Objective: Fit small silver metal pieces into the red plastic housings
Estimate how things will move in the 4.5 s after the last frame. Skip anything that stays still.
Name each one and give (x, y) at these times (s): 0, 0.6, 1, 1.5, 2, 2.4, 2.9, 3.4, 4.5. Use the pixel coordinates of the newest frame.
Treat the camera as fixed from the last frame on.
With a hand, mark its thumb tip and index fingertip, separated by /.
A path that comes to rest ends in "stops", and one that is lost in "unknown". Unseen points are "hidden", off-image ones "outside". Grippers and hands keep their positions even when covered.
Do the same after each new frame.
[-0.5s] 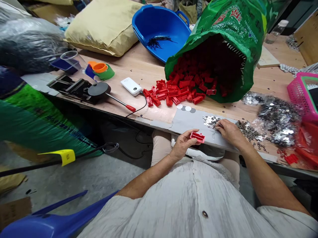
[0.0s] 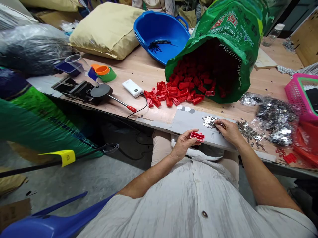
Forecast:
small silver metal piece: hidden (208, 134) (204, 138) (204, 139) (202, 135) (200, 135) (200, 134) hidden hidden
right hand: (217, 126)/(214, 124) (210, 135)/(209, 135) (206, 141)/(204, 141) (205, 141)/(206, 135) (205, 138)/(202, 135) (204, 137)/(200, 136) (204, 136)/(201, 137) (207, 139)/(203, 136) (206, 145)/(201, 135)

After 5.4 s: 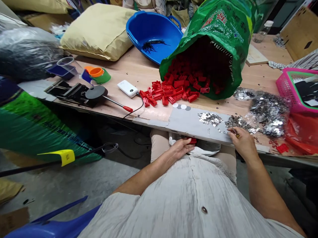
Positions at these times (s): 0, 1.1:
left hand: (192, 139)/(192, 139) (165, 107)/(165, 104)
right hand: (229, 132)/(228, 131) (219, 132)/(222, 131)

